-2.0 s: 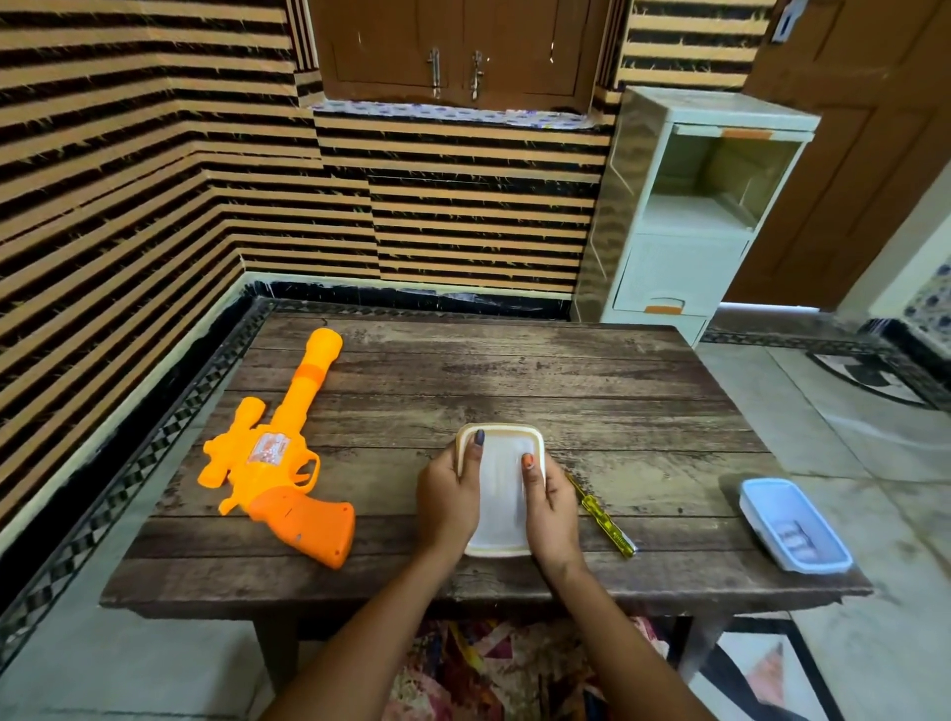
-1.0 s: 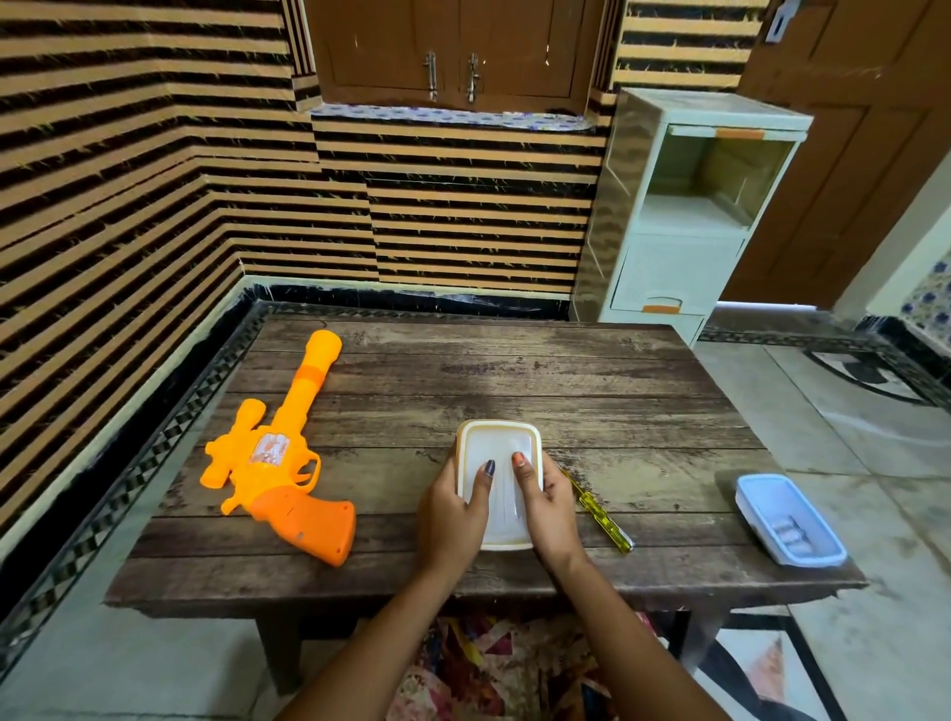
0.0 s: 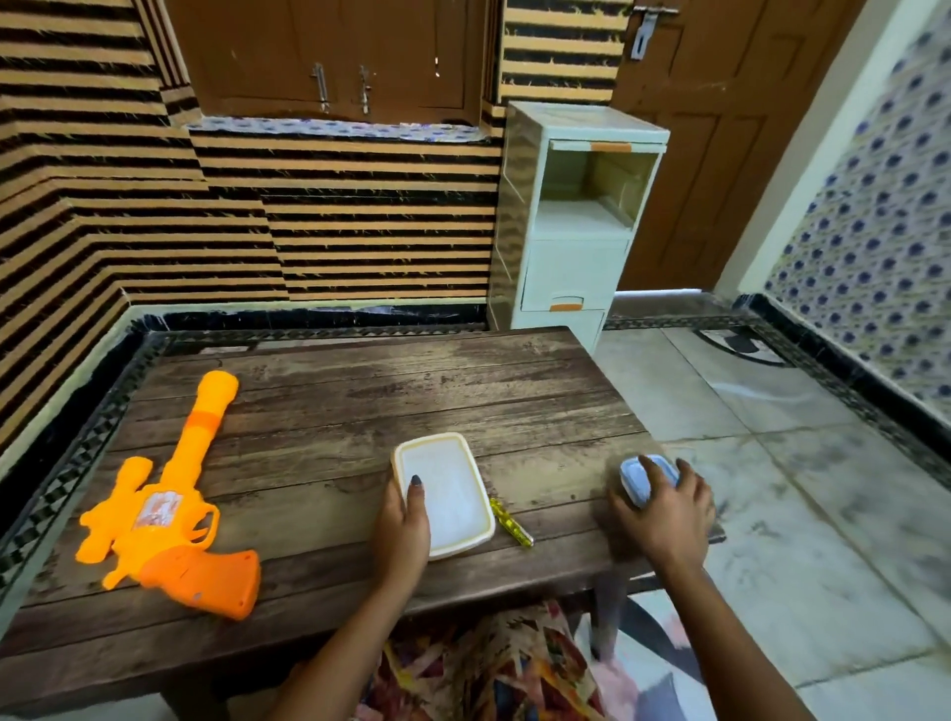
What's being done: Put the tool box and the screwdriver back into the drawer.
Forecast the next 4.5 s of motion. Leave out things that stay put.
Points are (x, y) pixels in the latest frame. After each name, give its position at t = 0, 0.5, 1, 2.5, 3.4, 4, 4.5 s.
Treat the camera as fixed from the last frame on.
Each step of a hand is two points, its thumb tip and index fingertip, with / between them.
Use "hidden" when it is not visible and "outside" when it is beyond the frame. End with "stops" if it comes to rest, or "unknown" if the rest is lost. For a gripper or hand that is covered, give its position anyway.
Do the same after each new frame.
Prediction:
white plastic box with cream rim: (444, 494) (488, 491) (455, 512) (530, 406) (695, 375) (739, 337) (652, 280)
small blue box of batteries: (651, 482) (595, 451) (476, 466) (575, 283) (783, 290) (813, 265) (691, 226)
yellow screwdriver: (507, 520) (507, 520) (507, 520) (664, 127) outside outside (776, 121)
left hand: (415, 478)/(414, 474) (467, 461)/(455, 449) (433, 460)/(431, 451) (527, 204)/(528, 210) (807, 190)/(799, 197) (856, 164)/(838, 176) (708, 142)/(706, 143)
right hand: (611, 494)/(643, 462) (569, 471)/(594, 443) (514, 431)/(513, 427) (627, 171)/(624, 191) outside outside (764, 146)/(768, 148)

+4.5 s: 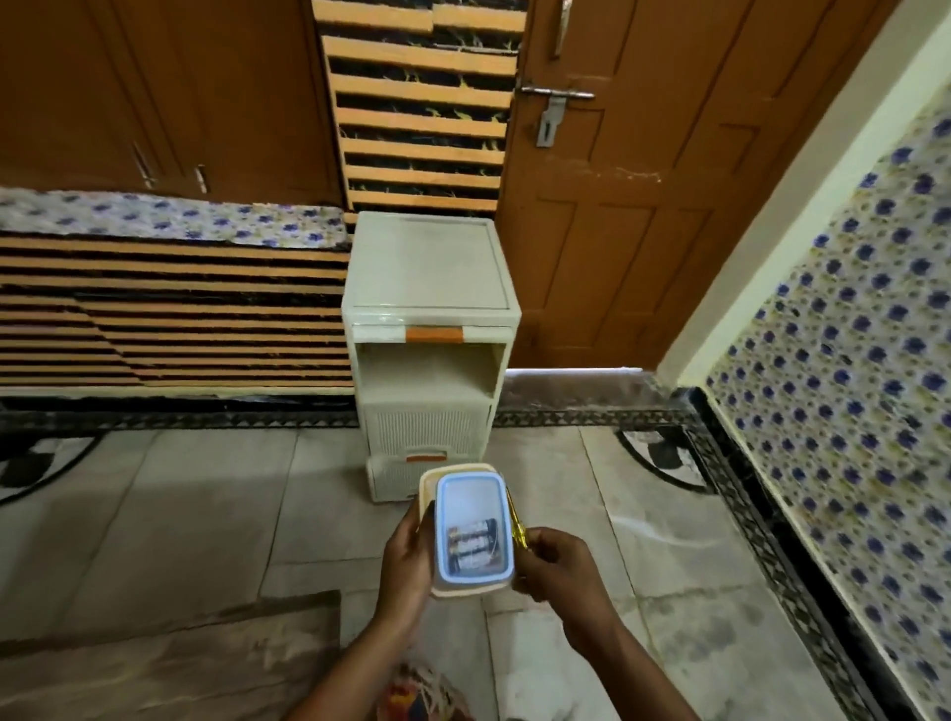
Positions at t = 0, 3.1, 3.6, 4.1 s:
white plastic box with cream rim: (461, 532) (381, 363) stops
small blue box of batteries: (474, 528) (415, 365) stops

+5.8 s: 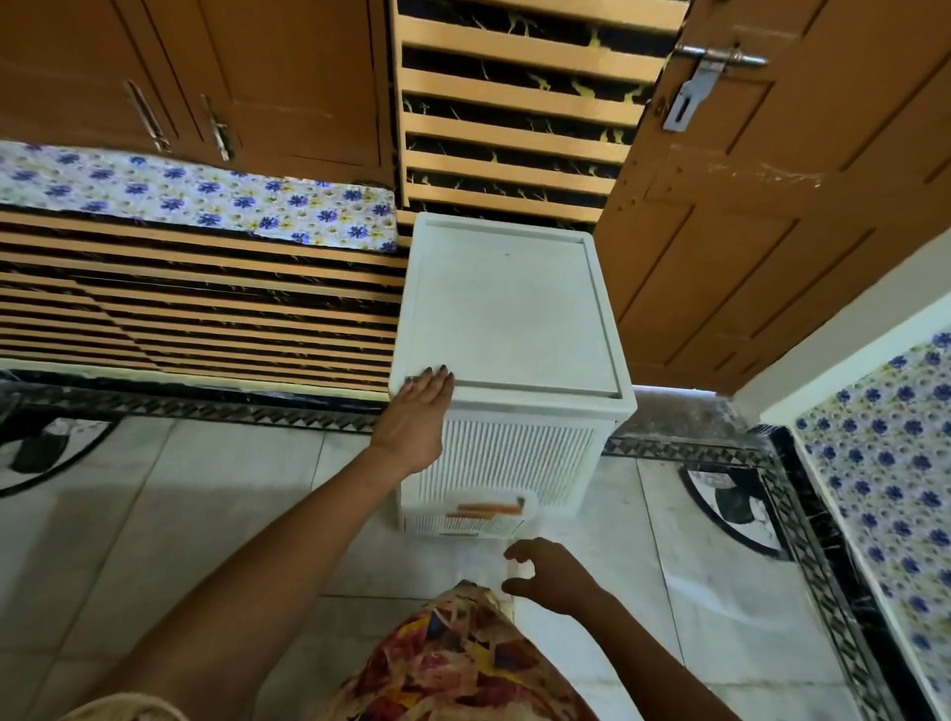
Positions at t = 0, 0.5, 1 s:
white drawer flap with orange handle: (498, 465) (499, 441) (483, 443)
left hand: (437, 416)/(448, 364) (442, 443)/(445, 438) (441, 447)/(438, 429)
right hand: (502, 582)/(505, 549) (547, 482)/(546, 478) (538, 440)/(533, 447)

